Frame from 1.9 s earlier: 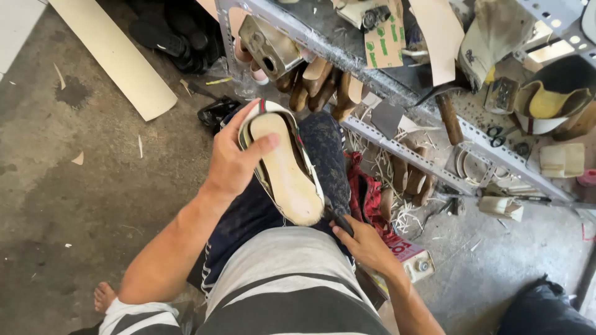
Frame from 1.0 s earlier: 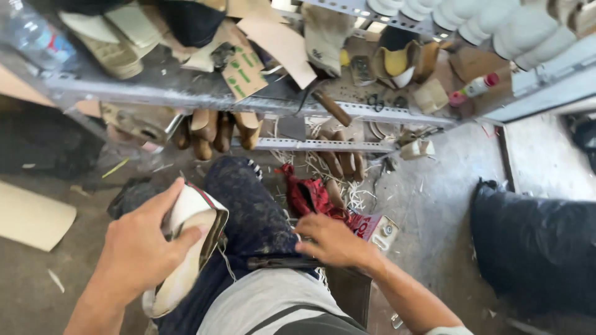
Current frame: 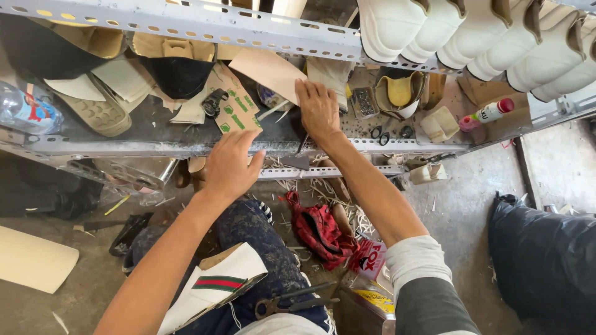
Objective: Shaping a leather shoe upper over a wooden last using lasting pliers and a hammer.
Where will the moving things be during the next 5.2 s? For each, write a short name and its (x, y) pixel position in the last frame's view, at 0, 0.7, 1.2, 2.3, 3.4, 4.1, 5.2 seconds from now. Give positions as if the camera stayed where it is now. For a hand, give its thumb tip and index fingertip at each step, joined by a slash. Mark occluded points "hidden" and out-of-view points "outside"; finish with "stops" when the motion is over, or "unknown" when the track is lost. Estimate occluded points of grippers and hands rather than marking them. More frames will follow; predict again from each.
white striped shoe upper on wooden last: (212, 288) (212, 288) (212, 288) (212, 288) (200, 284) (203, 257) (201, 226)
cup of amber glue: (272, 97) (287, 106) (281, 101) (278, 110) stops
pale pink-beige sheet: (270, 73) (273, 82) (296, 75) (285, 91) stops
left hand: (265, 151)/(258, 134) (297, 114)/(273, 90) (291, 124)/(260, 87) (161, 325)/(138, 294) (162, 317)/(146, 305) (168, 262)/(158, 249) (194, 211)/(174, 190)
right hand: (304, 97)/(297, 82) (309, 102)/(305, 91) (334, 94)/(336, 90) (274, 134)/(270, 94) (284, 129)/(295, 98) (290, 157)/(289, 134) (305, 134)/(308, 128)

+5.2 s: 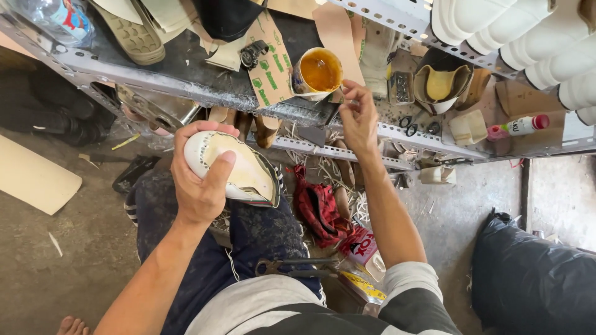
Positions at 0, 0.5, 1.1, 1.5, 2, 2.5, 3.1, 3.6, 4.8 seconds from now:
white striped shoe upper on wooden last: (235, 169) (230, 167) (228, 165) (245, 150) (250, 152) (249, 153) (246, 164) (242, 219) (253, 256)
left hand: (233, 153)/(215, 127) (222, 150)/(205, 124) (219, 147)/(201, 120) (246, 123)/(232, 95) (251, 121)/(246, 95) (250, 122)/(245, 96) (250, 151)/(239, 117) (260, 236)/(226, 204) (277, 309)/(247, 302)
right hand: (343, 104)/(348, 98) (318, 114)/(322, 106) (353, 123)/(355, 116) (357, 158)/(358, 165) (302, 171)/(295, 174) (300, 173)/(296, 182) (305, 206)/(301, 208) (292, 218)/(291, 222) (298, 251)/(297, 255)

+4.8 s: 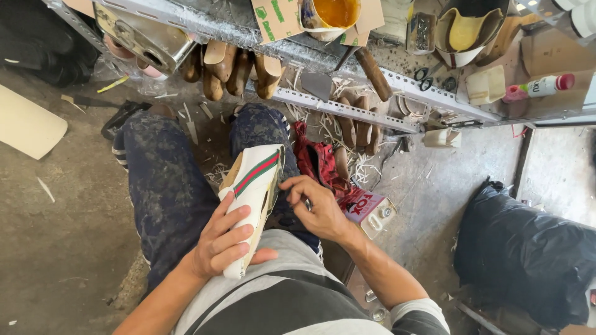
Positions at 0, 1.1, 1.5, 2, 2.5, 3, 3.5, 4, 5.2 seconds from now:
white striped shoe upper on wooden last: (251, 205) (245, 195) (242, 198) (229, 195) (225, 193) (221, 206) (220, 195) (211, 190) (212, 189)
dark metal lasting pliers: (291, 219) (291, 219) (291, 219) (291, 219) (286, 223) (280, 226) (294, 209) (286, 197) (286, 193)
left hand: (276, 257)/(247, 247) (267, 255)/(226, 209) (261, 268)/(223, 220) (242, 256)/(200, 210) (235, 245)/(191, 205) (203, 222)/(184, 179) (225, 166)/(208, 132) (222, 184)/(207, 152) (235, 176)/(203, 142)
right hand: (299, 202)/(297, 205) (258, 210)/(268, 159) (262, 191)/(271, 160) (259, 177)/(270, 153) (241, 211)/(246, 192) (290, 216)/(298, 211) (286, 222)/(282, 221) (277, 208)/(276, 210) (278, 206)/(277, 211)

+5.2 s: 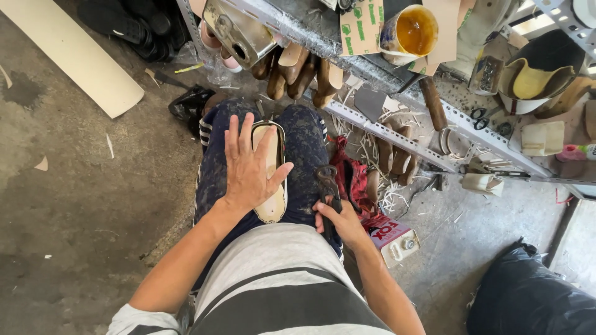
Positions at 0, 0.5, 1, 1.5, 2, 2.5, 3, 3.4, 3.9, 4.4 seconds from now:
left hand: (294, 163)/(273, 127) (294, 167)/(281, 136) (278, 221)/(275, 205) (266, 169)/(259, 139) (257, 197)/(257, 172) (270, 219)/(273, 191) (271, 218)/(275, 188) (263, 232)/(271, 214) (278, 189)/(268, 156) (263, 152)/(230, 116)

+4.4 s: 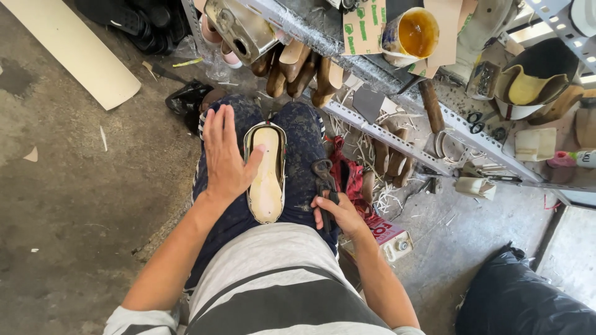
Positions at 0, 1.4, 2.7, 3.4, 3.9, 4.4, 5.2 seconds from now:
white striped shoe upper on wooden last: (265, 173) (280, 184) (277, 131) (274, 129) (275, 141) (271, 143) (279, 174)
dark metal lasting pliers: (326, 188) (331, 187) (301, 172) (295, 170) (296, 183) (301, 195) (317, 226)
left hand: (263, 146)/(231, 108) (288, 202)/(274, 155) (278, 153)/(270, 93) (274, 150)/(267, 92) (283, 158)/(259, 108) (285, 157)/(264, 107) (293, 137)/(289, 121)
right hand: (316, 198)/(312, 204) (319, 197)/(315, 204) (297, 192)/(289, 186) (292, 177)/(288, 187) (293, 185)/(296, 200) (302, 208)/(296, 198) (418, 100)/(430, 93)

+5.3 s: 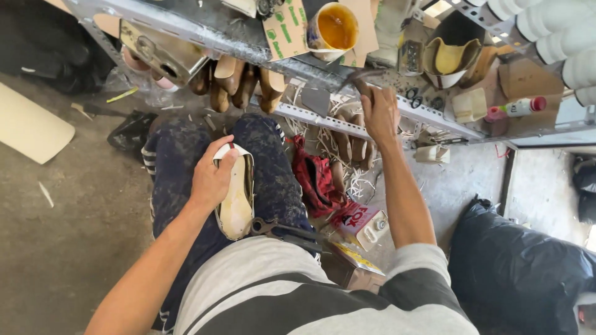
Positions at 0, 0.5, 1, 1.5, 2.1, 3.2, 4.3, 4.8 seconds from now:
white striped shoe upper on wooden last: (235, 193) (238, 192) (236, 194) (235, 195) (233, 199) (216, 195) (217, 156) (214, 155)
dark metal lasting pliers: (284, 234) (284, 234) (284, 234) (284, 234) (284, 234) (284, 234) (246, 187) (248, 189)
wooden-handled cobbler's hammer: (366, 91) (294, 163) (271, 178) (289, 171) (272, 160) (378, 90) (372, 95) (372, 95)
left hand: (238, 152)/(234, 137) (240, 153)/(239, 137) (232, 154)/(235, 135) (229, 162)/(236, 139) (242, 170)/(233, 140) (220, 218)/(207, 195) (213, 170)/(205, 149) (216, 172)/(209, 154)
right hand: (361, 97)/(369, 89) (285, 166)/(282, 163) (254, 175)/(265, 179) (289, 168)/(285, 152) (261, 166)/(263, 156) (365, 109)/(371, 92) (245, 203)/(243, 188) (248, 202)/(247, 187)

